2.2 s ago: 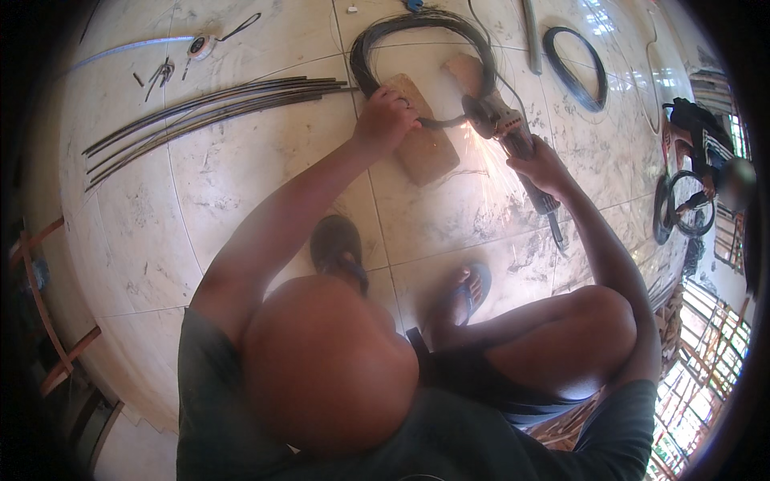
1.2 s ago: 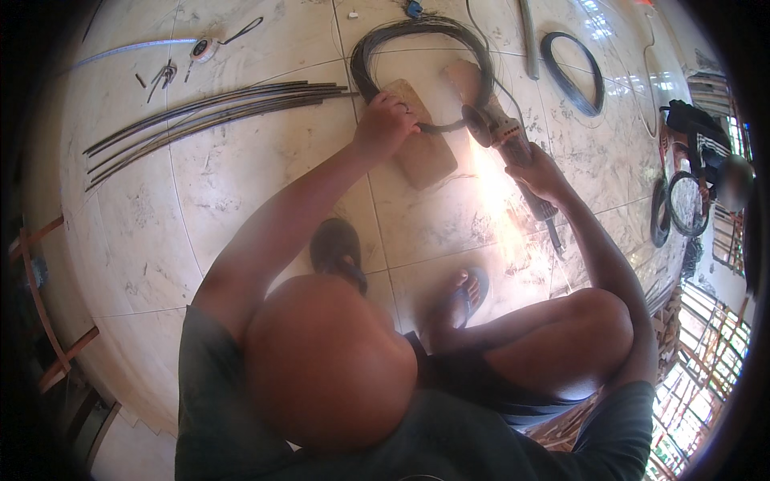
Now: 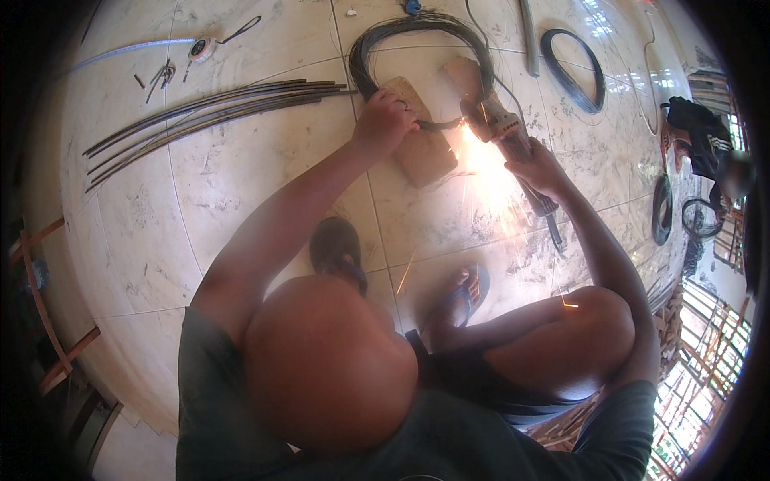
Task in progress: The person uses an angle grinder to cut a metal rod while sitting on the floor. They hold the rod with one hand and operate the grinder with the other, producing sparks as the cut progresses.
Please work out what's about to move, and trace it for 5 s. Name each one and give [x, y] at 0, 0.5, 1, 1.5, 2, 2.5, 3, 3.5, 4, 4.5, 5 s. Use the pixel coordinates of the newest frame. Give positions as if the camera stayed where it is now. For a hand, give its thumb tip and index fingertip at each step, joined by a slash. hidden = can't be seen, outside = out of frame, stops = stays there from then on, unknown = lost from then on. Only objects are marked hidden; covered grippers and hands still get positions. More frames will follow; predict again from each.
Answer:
corded angle grinder: [513, 144] [512, 144] [512, 144] [511, 142] [511, 141] [512, 143] [512, 143] [511, 145] [512, 145] [516, 143] [577, 123]
right hand: [506, 164]/[517, 148] [508, 166]/[519, 149] [507, 164]/[519, 148] [507, 164]/[518, 147] [507, 163]/[519, 145] [507, 164]/[518, 147] [508, 165]/[519, 147] [507, 167]/[520, 149] [508, 166]/[518, 149] [512, 165]/[522, 149] [569, 135]/[569, 130]

